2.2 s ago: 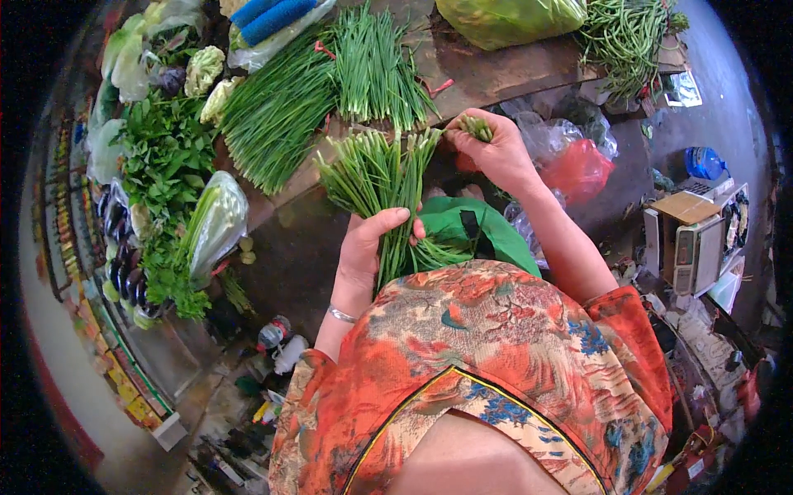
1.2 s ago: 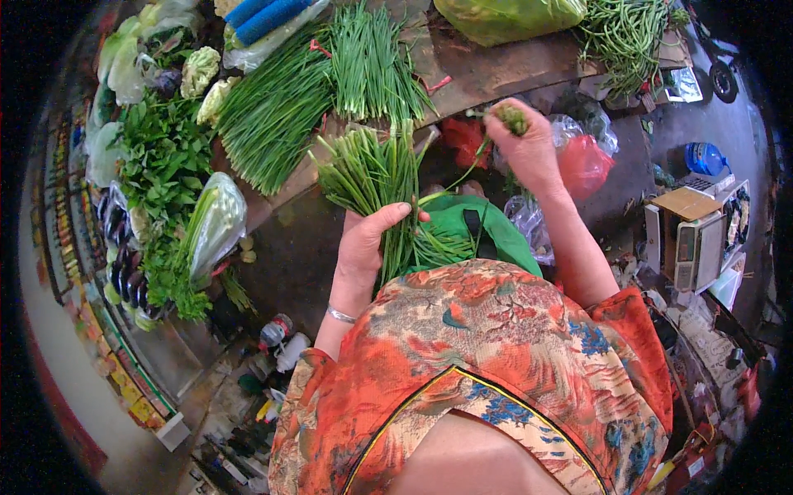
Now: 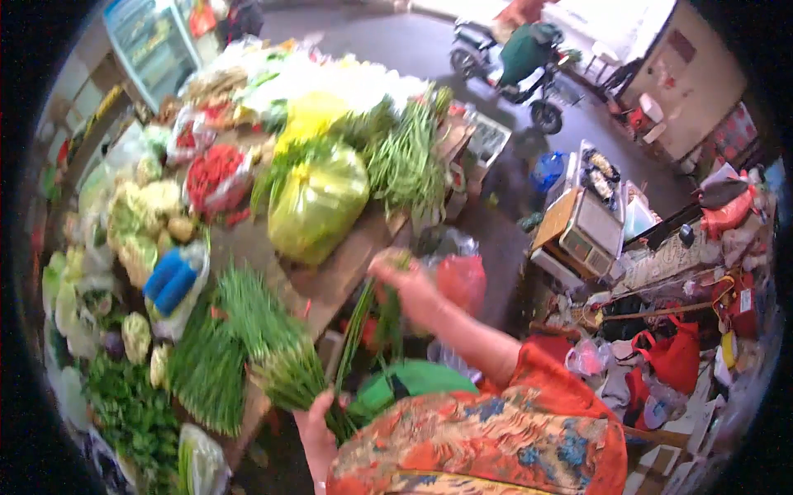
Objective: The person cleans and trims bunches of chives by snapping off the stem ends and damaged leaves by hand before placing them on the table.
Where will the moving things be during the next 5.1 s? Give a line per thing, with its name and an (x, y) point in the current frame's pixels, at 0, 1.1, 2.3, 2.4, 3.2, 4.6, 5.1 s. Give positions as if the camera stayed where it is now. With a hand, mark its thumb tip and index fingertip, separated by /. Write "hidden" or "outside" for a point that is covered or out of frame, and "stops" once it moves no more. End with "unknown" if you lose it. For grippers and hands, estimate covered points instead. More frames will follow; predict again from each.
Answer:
large bunch of chives: (301, 386) (306, 377) (299, 381) (299, 382) (303, 388) (239, 441) (239, 430)
small bunch of chives: (392, 291) (360, 348) (361, 334) (364, 329) (346, 355) (186, 339) hidden
left hand: (329, 397)/(313, 378) (340, 394)/(330, 368) (324, 383)/(313, 366) (324, 384)/(313, 366) (331, 391)/(323, 372) (251, 440)/(250, 433) (253, 435)/(253, 418)
right hand: (377, 267)/(376, 272) (331, 347)/(329, 346) (341, 304)/(333, 314) (345, 298)/(335, 311) (317, 336)/(320, 341) (185, 390)/(165, 370) (235, 401)/(233, 396)

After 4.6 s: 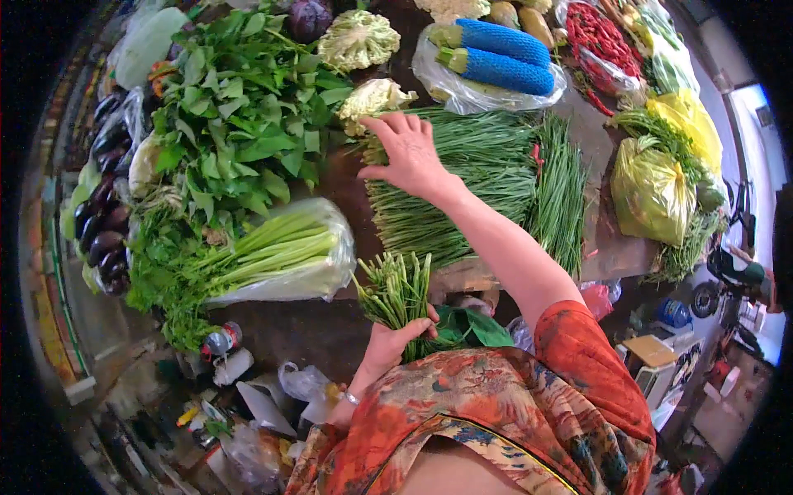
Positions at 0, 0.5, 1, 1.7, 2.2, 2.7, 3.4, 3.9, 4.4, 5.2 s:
large bunch of chives: (400, 301) (426, 297) (517, 316) (558, 329) (566, 332) (557, 333) (558, 340) (558, 342) (551, 338) (550, 339)
left hand: (426, 319)/(430, 307) (450, 326)/(459, 301) (532, 337)/(538, 316) (569, 346)/(569, 328) (576, 348)/(577, 328) (566, 349)/(565, 336) (569, 356)/(563, 340) (571, 359)/(559, 340) (559, 353)/(556, 341) (559, 353)/(555, 337)
right hand: (368, 169)/(370, 123) (469, 272)/(459, 256) (556, 313)/(548, 300) (599, 333)/(595, 328) (598, 327)/(595, 324) (645, 302)/(641, 301) (606, 329)/(607, 324) (607, 322)/(603, 318) (603, 325)/(602, 320) (594, 325)/(589, 322)

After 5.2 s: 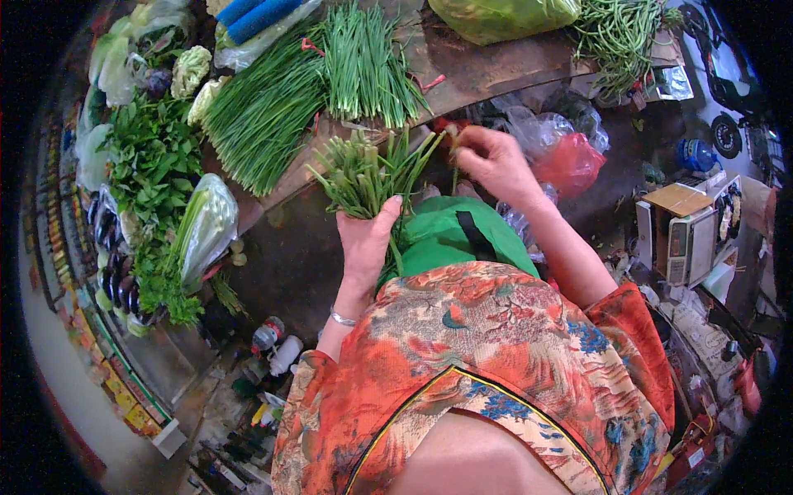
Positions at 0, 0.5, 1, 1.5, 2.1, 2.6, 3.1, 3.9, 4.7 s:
large bunch of chives: (370, 183) (373, 179) (374, 187) (351, 191) (377, 183) (372, 186) (376, 186) (371, 181) (365, 185)
small bunch of chives: hidden hidden (426, 174) (473, 157) (493, 156) (466, 167) (476, 163) (469, 176) (468, 174)
left hand: (396, 196)/(386, 180) (397, 197)/(391, 181) (406, 200)/(399, 175) (383, 198)/(381, 178) (404, 204)/(411, 169) (387, 204)/(414, 161) (390, 205)/(425, 170) (388, 188)/(400, 175) (383, 191)/(396, 181)
right hand: (462, 151)/(461, 151) (460, 173)/(464, 159) (438, 132)/(404, 139) (504, 105)/(476, 99) (490, 117)/(470, 122) (433, 147)/(431, 150) (449, 127)/(442, 129) (432, 148)/(428, 145) (439, 140)/(428, 137)

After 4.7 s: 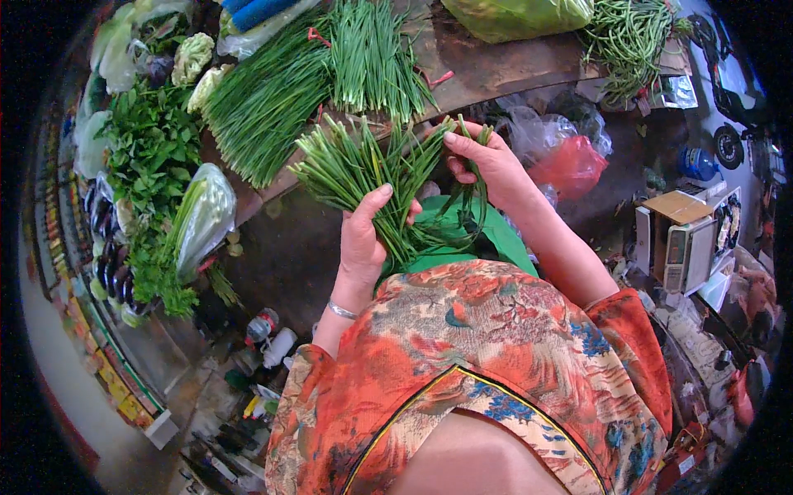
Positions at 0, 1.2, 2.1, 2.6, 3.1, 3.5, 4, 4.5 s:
large bunch of chives: (368, 181) (373, 176) (377, 168) (402, 179) (382, 165) (391, 173) stops
small bunch of chives: (475, 173) (516, 112) (498, 136) (479, 160) (499, 121) (481, 173) (499, 154) (500, 139)
left hand: (386, 187)/(400, 177) (401, 191)/(417, 174) (406, 182)/(414, 165) (429, 193)/(429, 175) (414, 180)/(418, 169) (427, 190)/(429, 172) (422, 187)/(426, 178) (423, 195)/(430, 185)
right hand: (446, 137)/(435, 134) (482, 107)/(483, 100) (475, 117)/(474, 119) (450, 144)/(451, 145) (480, 118)/(485, 76) (453, 148)/(454, 151) (490, 119)/(481, 121) (471, 126)/(469, 114)

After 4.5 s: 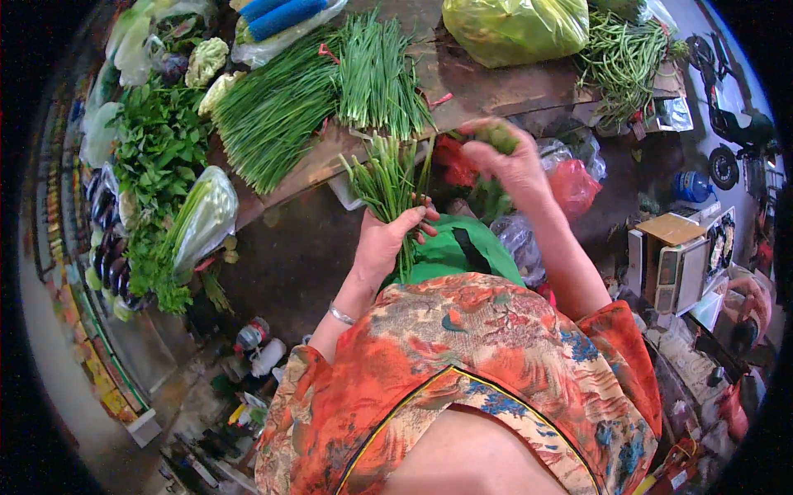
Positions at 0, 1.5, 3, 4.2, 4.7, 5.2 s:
large bunch of chives: (390, 189) (373, 190) (383, 186) (383, 186) (385, 183) (376, 185)
small bunch of chives: (494, 158) (457, 183) (486, 175) (551, 137) (464, 176) (469, 170)
left hand: (419, 208)/(427, 199) (411, 206)/(414, 196) (408, 202)/(413, 194) (405, 201)/(415, 188) (409, 200)/(412, 200) (400, 197)/(397, 197)
right hand: (468, 145)/(466, 134) (458, 148)/(437, 156) (455, 173)/(447, 152) (566, 99)/(561, 99) (437, 163)/(442, 162) (435, 166)/(434, 147)

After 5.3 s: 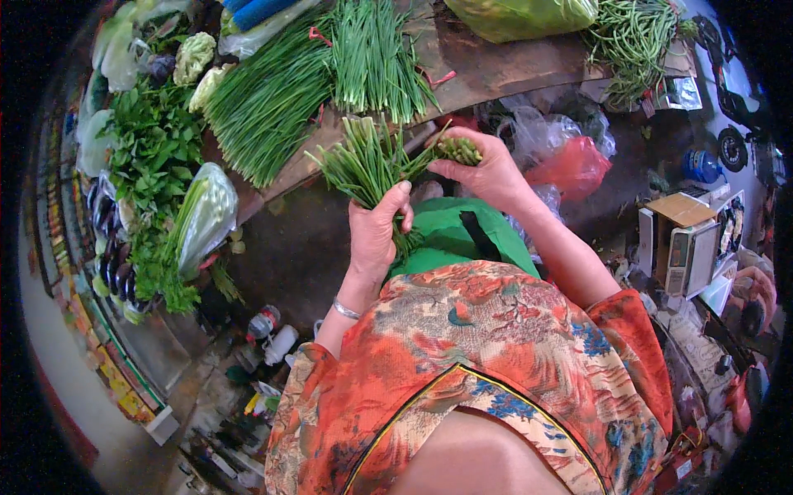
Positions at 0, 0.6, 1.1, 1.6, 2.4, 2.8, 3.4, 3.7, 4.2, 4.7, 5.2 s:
large bunch of chives: (378, 173) (380, 170) (366, 171) (368, 158) (396, 132) (408, 128) (396, 153) (417, 168) (382, 150) (410, 162) (382, 149)
small bunch of chives: (463, 157) (480, 146) (546, 126) (465, 160) (487, 152) (565, 158) (508, 156) (476, 160) (565, 134) (485, 161) (494, 158)
left hand: (404, 186)/(402, 186) (410, 182)/(408, 181) (392, 180)/(393, 179) (389, 174)/(391, 188) (412, 158)/(410, 156) (430, 164)/(428, 150) (424, 182)/(435, 168) (439, 199)/(449, 179) (412, 175)/(424, 160) (427, 180)/(440, 160) (412, 165)/(418, 159)
right hand: (434, 160)/(436, 147) (448, 142)/(446, 137) (525, 102)/(523, 102) (450, 166)/(454, 152) (466, 136)/(462, 135) (569, 128)/(552, 122) (481, 128)/(473, 122) (449, 123)/(432, 123) (576, 94)/(569, 89) (454, 140)/(454, 139) (473, 132)/(473, 134)

